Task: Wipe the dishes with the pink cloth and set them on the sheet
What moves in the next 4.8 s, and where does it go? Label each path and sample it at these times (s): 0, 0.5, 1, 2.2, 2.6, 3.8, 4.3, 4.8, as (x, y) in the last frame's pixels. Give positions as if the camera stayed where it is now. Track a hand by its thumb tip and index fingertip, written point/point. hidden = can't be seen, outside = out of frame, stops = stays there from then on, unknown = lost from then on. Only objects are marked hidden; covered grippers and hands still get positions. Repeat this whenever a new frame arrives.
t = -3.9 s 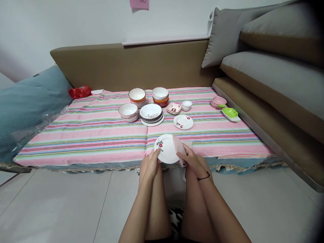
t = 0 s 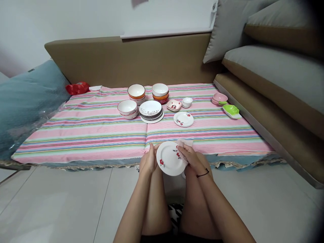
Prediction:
white plate with red flowers: (171, 158) (169, 145) (171, 159) (172, 159) hidden hidden (165, 153) (167, 158)
pink cloth: (184, 148) (182, 152) (184, 150) (185, 143) (190, 142) (169, 149) (178, 172) (174, 153)
right hand: (178, 147)/(179, 150) (179, 145)/(182, 149) (177, 149)/(178, 152) (193, 139)/(185, 140) (203, 139)/(194, 135) (175, 153)/(172, 156) (172, 135)/(172, 140) (164, 128)/(164, 131)

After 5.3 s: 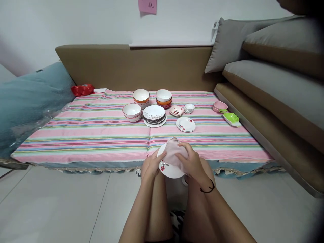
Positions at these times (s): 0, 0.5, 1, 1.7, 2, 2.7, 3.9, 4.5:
white plate with red flowers: (173, 160) (174, 159) (175, 159) (175, 160) (174, 162) (176, 168) (171, 165) (172, 168)
pink cloth: (175, 153) (176, 151) (182, 150) (181, 154) (181, 158) (181, 173) (177, 180) (179, 177)
right hand: (178, 153)/(178, 146) (178, 150)/(179, 148) (186, 148)/(184, 151) (186, 148)/(185, 154) (181, 157)/(183, 153) (180, 183)/(172, 169) (172, 197)/(164, 179) (182, 175)/(177, 160)

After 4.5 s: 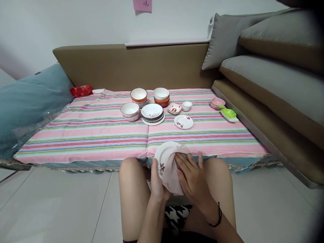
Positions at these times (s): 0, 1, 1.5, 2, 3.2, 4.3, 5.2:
pink cloth: (175, 171) (176, 164) (178, 162) (178, 170) (178, 169) (181, 169) (175, 176)
left hand: (155, 157)/(171, 151) (149, 157)/(166, 153) (147, 154)/(161, 148) (153, 155)/(169, 150) (157, 156)/(171, 151) (149, 156)/(163, 149) (152, 158)/(164, 163)
right hand: (179, 170)/(174, 156) (172, 198)/(166, 183) (176, 197)/(172, 178) (176, 185)/(178, 159) (168, 193)/(168, 164) (173, 199)/(178, 171) (153, 216)/(154, 179)

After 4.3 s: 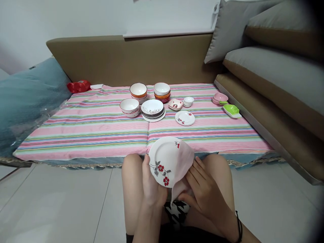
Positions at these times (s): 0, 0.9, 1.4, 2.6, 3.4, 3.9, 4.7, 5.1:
pink cloth: (183, 167) (177, 174) (176, 172) (178, 160) (178, 176) (180, 175) (177, 165) (175, 167)
left hand: (150, 154)/(164, 147) (153, 156)/(165, 161) (151, 154)/(161, 153) (150, 154)/(165, 146) (150, 153)/(169, 150) (143, 152)/(161, 144) (154, 156)/(172, 150) (155, 155)/(169, 151)
right hand: (174, 197)/(180, 168) (155, 216)/(155, 177) (152, 214)/(155, 178) (162, 179)/(168, 155) (156, 217)/(161, 196) (175, 201)/(176, 180) (163, 196)/(162, 165) (163, 225)/(160, 180)

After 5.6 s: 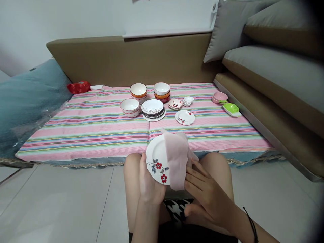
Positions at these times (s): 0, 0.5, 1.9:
white plate with red flowers: (166, 159) (166, 160) (171, 164)
pink cloth: (177, 159) (185, 162) (183, 168)
left hand: (148, 151)/(157, 147) (147, 152)/(157, 148) (157, 156)/(173, 150)
right hand: (182, 217)/(176, 184) (183, 196)/(182, 172) (171, 215)/(168, 172)

